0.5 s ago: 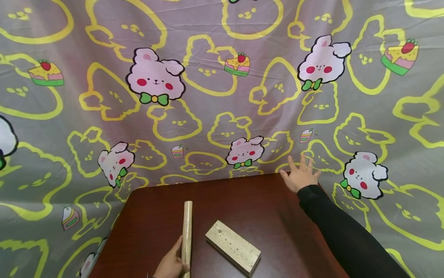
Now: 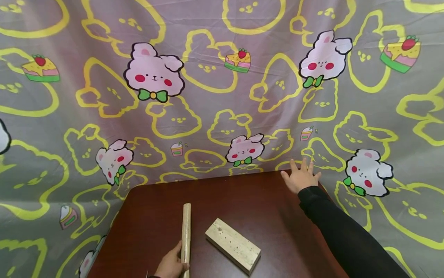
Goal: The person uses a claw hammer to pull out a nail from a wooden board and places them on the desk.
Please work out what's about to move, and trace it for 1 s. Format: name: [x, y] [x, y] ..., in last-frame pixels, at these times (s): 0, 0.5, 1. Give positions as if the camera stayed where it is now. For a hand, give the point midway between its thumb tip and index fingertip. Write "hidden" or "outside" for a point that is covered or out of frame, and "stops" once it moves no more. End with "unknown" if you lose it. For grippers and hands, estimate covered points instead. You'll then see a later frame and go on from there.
left hand: [181, 253] [183, 253] [183, 265]

